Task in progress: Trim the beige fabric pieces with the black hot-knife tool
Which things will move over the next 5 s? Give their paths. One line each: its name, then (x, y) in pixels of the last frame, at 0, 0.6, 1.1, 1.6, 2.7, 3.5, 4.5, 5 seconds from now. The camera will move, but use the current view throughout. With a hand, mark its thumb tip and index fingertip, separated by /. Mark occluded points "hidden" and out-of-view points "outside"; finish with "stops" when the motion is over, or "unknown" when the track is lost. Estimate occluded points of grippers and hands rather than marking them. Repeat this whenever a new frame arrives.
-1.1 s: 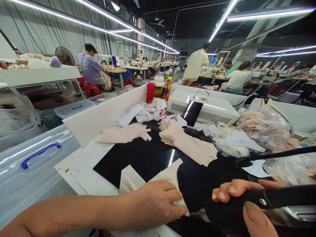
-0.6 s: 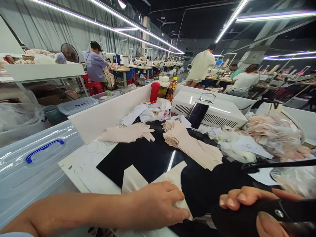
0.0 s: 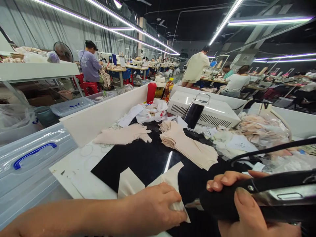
black hot-knife tool: (262, 196) (257, 190) (258, 197) (250, 186) (256, 202) (255, 201) (239, 179) (241, 180)
beige fabric piece: (163, 183) (162, 181) (162, 181) (162, 181) (161, 218) (160, 221) (163, 212) (165, 210)
left hand: (183, 221)/(181, 217) (182, 222)/(184, 217) (181, 224)/(186, 217) (182, 223)/(185, 217) (176, 212)/(173, 208) (179, 222)/(178, 209) (180, 222)/(179, 210) (182, 227)/(180, 210)
right hand: (223, 181)/(246, 175) (224, 176)/(248, 172) (219, 180)/(244, 176) (216, 169)/(238, 167) (223, 187)/(242, 178) (225, 187)/(241, 179) (211, 165)/(233, 165) (212, 164)/(233, 165)

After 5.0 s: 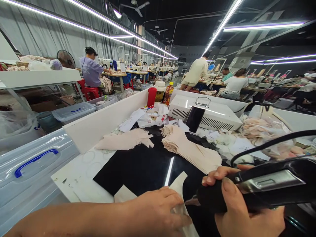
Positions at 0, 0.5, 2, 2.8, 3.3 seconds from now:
black hot-knife tool: (249, 188) (258, 193) (254, 182) (248, 171) (245, 169)
beige fabric piece: (170, 221) (158, 213) (156, 215) (156, 214) (156, 211)
left hand: outside/(186, 220) (180, 194)/(180, 196) (173, 228)/(181, 208) (174, 230)/(181, 208) (176, 207)/(181, 197)
right hand: (218, 171)/(239, 172) (222, 178)/(239, 176) (219, 170)/(235, 171) (216, 160)/(231, 162) (211, 158)/(226, 162)

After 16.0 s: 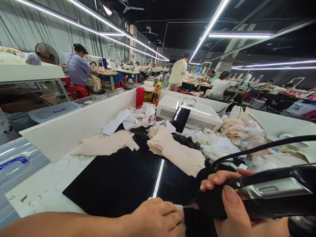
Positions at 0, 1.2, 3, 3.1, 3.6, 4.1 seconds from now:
black hot-knife tool: (254, 194) (248, 192) outside outside outside outside
beige fabric piece: (178, 211) (176, 210) (154, 208) (153, 206) stops
left hand: (183, 225)/(182, 223) (180, 226)/(179, 223) outside outside outside outside
right hand: (218, 177)/(236, 174) (213, 174)/(232, 173) outside outside outside outside

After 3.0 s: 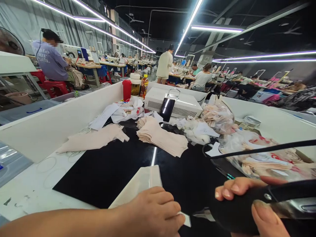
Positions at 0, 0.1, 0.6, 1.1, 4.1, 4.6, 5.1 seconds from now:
left hand: (185, 233)/(180, 216) outside/(181, 219) (181, 236)/(176, 216) (181, 233)/(176, 216) (178, 231)/(172, 216) (178, 233)/(170, 217) (176, 223)/(174, 214)
right hand: (248, 192)/(258, 180) (247, 195)/(257, 182) (240, 197)/(252, 183) (239, 195)/(250, 184) unknown

